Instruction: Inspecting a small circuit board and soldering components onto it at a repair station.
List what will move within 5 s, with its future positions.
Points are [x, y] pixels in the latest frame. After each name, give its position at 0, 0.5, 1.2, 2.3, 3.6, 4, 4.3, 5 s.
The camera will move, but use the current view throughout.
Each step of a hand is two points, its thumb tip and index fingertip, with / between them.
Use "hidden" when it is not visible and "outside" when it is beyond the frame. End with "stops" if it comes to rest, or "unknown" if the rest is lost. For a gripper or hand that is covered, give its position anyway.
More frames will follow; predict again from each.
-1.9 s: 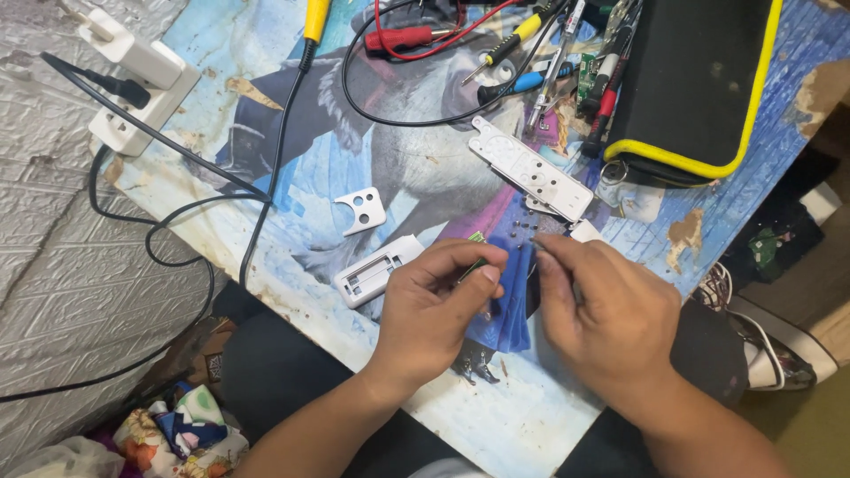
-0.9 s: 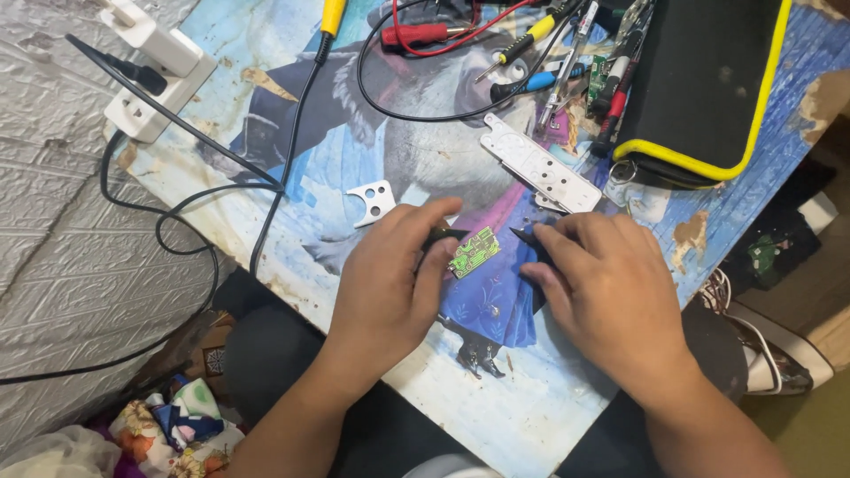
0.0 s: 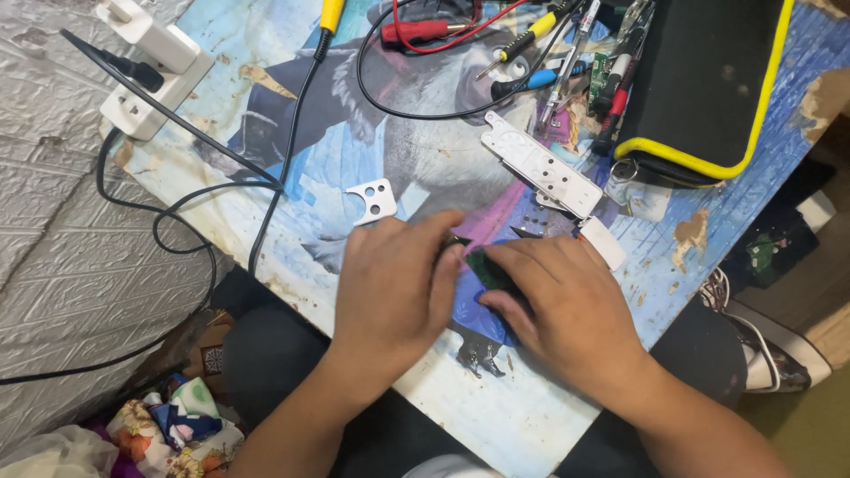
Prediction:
longer green circuit board piece: [454, 240] [461, 257] [469, 278] [477, 290] [447, 229] [431, 228] [455, 241] [457, 258]
shorter green circuit board piece: [486, 268] [489, 268] [493, 268] [502, 262] [471, 282] [483, 292] [510, 275] [547, 263]
left hand: [459, 247]/[463, 224] [465, 258]/[466, 247] [472, 304]/[467, 260] [467, 272]/[454, 273] [453, 243]/[449, 210] [440, 233]/[432, 179] [456, 244]/[477, 223] [482, 264]/[469, 246]
right hand: [477, 300]/[488, 251] [510, 283]/[497, 253] [509, 285]/[495, 255] [540, 263]/[540, 241] [478, 305]/[476, 260] [495, 307]/[483, 270] [522, 293]/[509, 254] [544, 279]/[539, 238]

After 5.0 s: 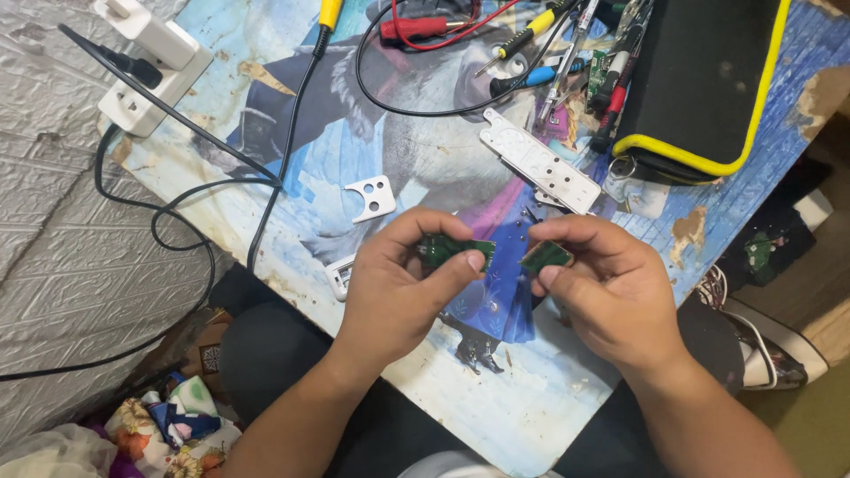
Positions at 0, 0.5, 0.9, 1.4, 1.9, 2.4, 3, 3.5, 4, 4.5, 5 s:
longer green circuit board piece: [456, 252] [471, 271] [471, 273] [474, 273] [473, 271] [473, 272] [466, 270] [463, 270] [460, 276] [464, 280] [478, 275]
shorter green circuit board piece: [545, 258] [534, 270] [533, 270] [531, 269] [531, 269] [531, 271] [522, 269] [519, 270] [517, 277] [513, 282] [511, 275]
left hand: [481, 258]/[467, 240] [493, 272]/[493, 256] [493, 274]/[496, 257] [495, 274]/[499, 255] [495, 273]/[497, 254] [495, 274]/[497, 255] [489, 270]/[494, 259] [490, 275]/[486, 217] [489, 279]/[475, 224] [485, 284]/[469, 243] [490, 281]/[489, 267]
right hand: [542, 274]/[537, 233] [525, 279]/[518, 241] [525, 280]/[518, 250] [521, 282]/[515, 250] [519, 281]/[515, 250] [519, 283]/[515, 252] [510, 283]/[513, 250] [508, 286]/[510, 248] [505, 291]/[507, 250] [509, 296]/[513, 247] [509, 294]/[504, 252]

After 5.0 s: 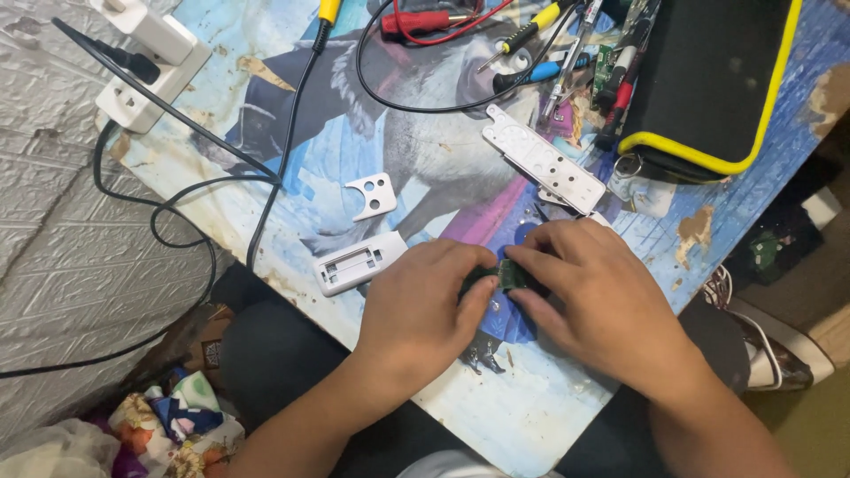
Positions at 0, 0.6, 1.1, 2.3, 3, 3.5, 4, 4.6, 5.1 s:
longer green circuit board piece: [479, 275] [448, 265] stops
yellow-handled soldering iron: [329, 8] [329, 8] hidden [231, 100] [356, 333] [362, 343] [348, 354] [372, 368] [519, 375]
dark metal tweezers: [543, 215] [543, 215] [543, 215] [546, 214] [468, 211] [466, 238] [451, 244] [518, 220] [538, 227]
left hand: [492, 281]/[491, 266] [388, 151]/[394, 146] outside [235, 146]/[262, 120] [345, 359]/[369, 312] [359, 372]/[352, 324] [347, 376]/[335, 343] [365, 403]/[387, 356] [548, 444]/[506, 404]
right hand: [510, 294]/[506, 251] [514, 295]/[519, 237] [617, 207]/[611, 207] [562, 223]/[563, 221] [491, 229]/[488, 199] [489, 245]/[483, 221] [472, 269]/[466, 243] [536, 232]/[537, 212] [519, 420]/[503, 389]

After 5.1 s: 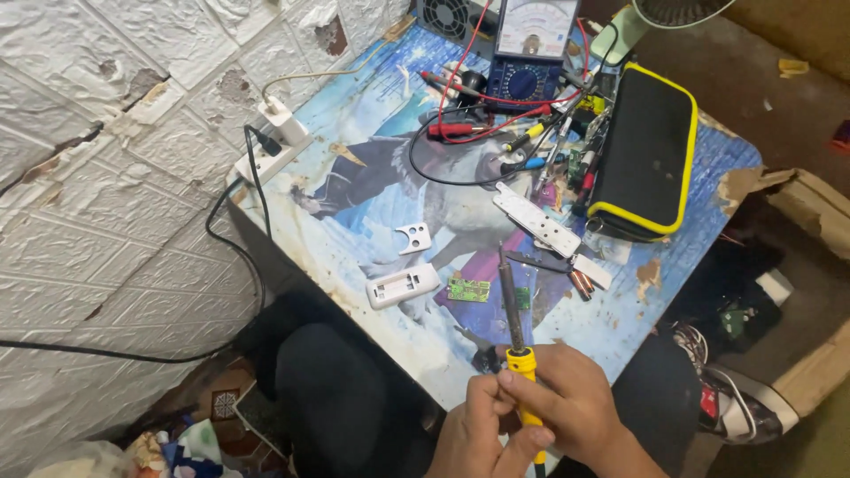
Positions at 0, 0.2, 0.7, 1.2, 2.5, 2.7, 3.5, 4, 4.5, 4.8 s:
yellow-handled soldering iron: [521, 361] [534, 348] [556, 337] [550, 320] [549, 295] [541, 298] [530, 303] [531, 276] [487, 268] [527, 290]
left hand: [544, 417]/[511, 402] [543, 406]/[502, 396] [523, 390]/[498, 400] [533, 415]/[513, 414] [281, 459]/[298, 443] [280, 468]/[298, 453] [398, 353]/[399, 344] [499, 411]/[484, 352] [514, 326]/[491, 269] [565, 345]/[515, 290]
right hand: [521, 403]/[509, 371] [511, 401]/[516, 362] [532, 384]/[538, 354] [532, 376]/[533, 331] [547, 332]/[532, 304] [531, 329]/[522, 307] [532, 335]/[512, 314] [533, 328]/[513, 290] [580, 282]/[576, 256] [635, 285]/[606, 269]

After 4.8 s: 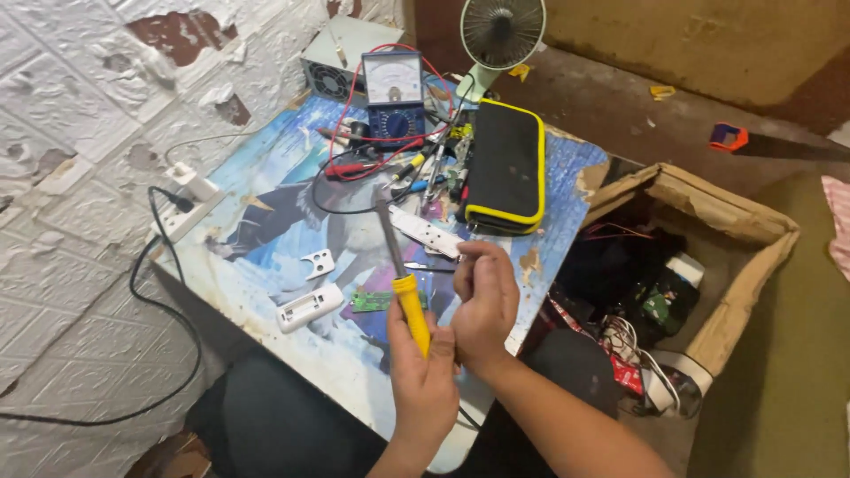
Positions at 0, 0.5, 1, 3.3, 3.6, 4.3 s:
yellow-handled soldering iron: [405, 285] [368, 292] [371, 292] hidden hidden [367, 309]
cardboard box of scrap electronics: [664, 289] [664, 289] [674, 285] [605, 266] stops
left hand: [439, 325]/[401, 290] [428, 326]/[367, 296] [421, 319]/[371, 296] unknown
right hand: [486, 261]/[460, 252] [473, 263]/[461, 263] [598, 355]/[599, 321] [478, 242]/[478, 232] [485, 268]/[488, 256] [444, 291]/[439, 263]

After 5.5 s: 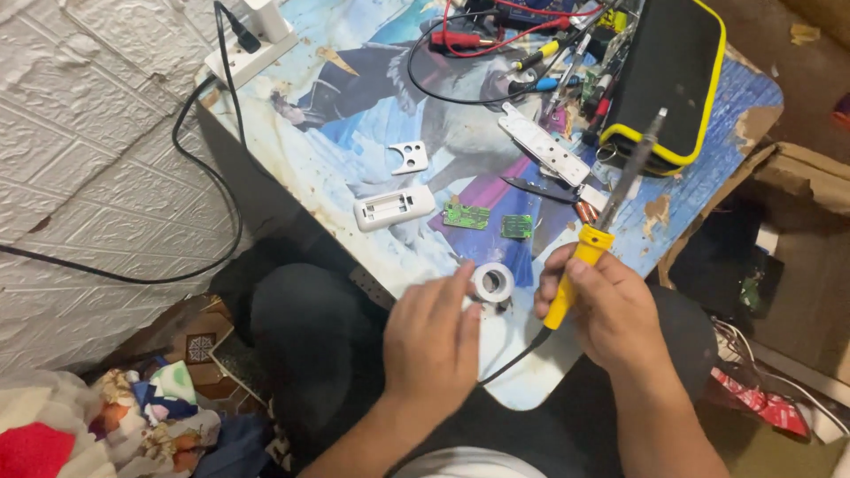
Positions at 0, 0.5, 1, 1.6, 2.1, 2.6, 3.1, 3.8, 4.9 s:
longer green circuit board piece: [465, 215] [465, 215] [465, 215] [465, 215] [465, 215] [465, 215] [465, 215] [481, 191] [483, 184]
yellow-handled soldering iron: [594, 240] [534, 269] [532, 268] [558, 265] [564, 266] [570, 251] [616, 244] [627, 271] [592, 320]
left hand: [481, 312]/[478, 267] [490, 300]/[491, 265] [485, 288]/[490, 277] [463, 296]/[477, 282] [446, 276]/[449, 269] [464, 248]/[477, 249] [508, 248]/[505, 214] [462, 255]/[480, 235] [474, 226]/[487, 227]
right hand: [567, 267]/[547, 269] [508, 298]/[511, 286] [505, 302]/[506, 279] [510, 304]/[539, 293] [507, 299]/[529, 287] [543, 278]/[544, 278] [616, 280]/[635, 258] [583, 338]/[612, 305] [603, 335]/[616, 319]

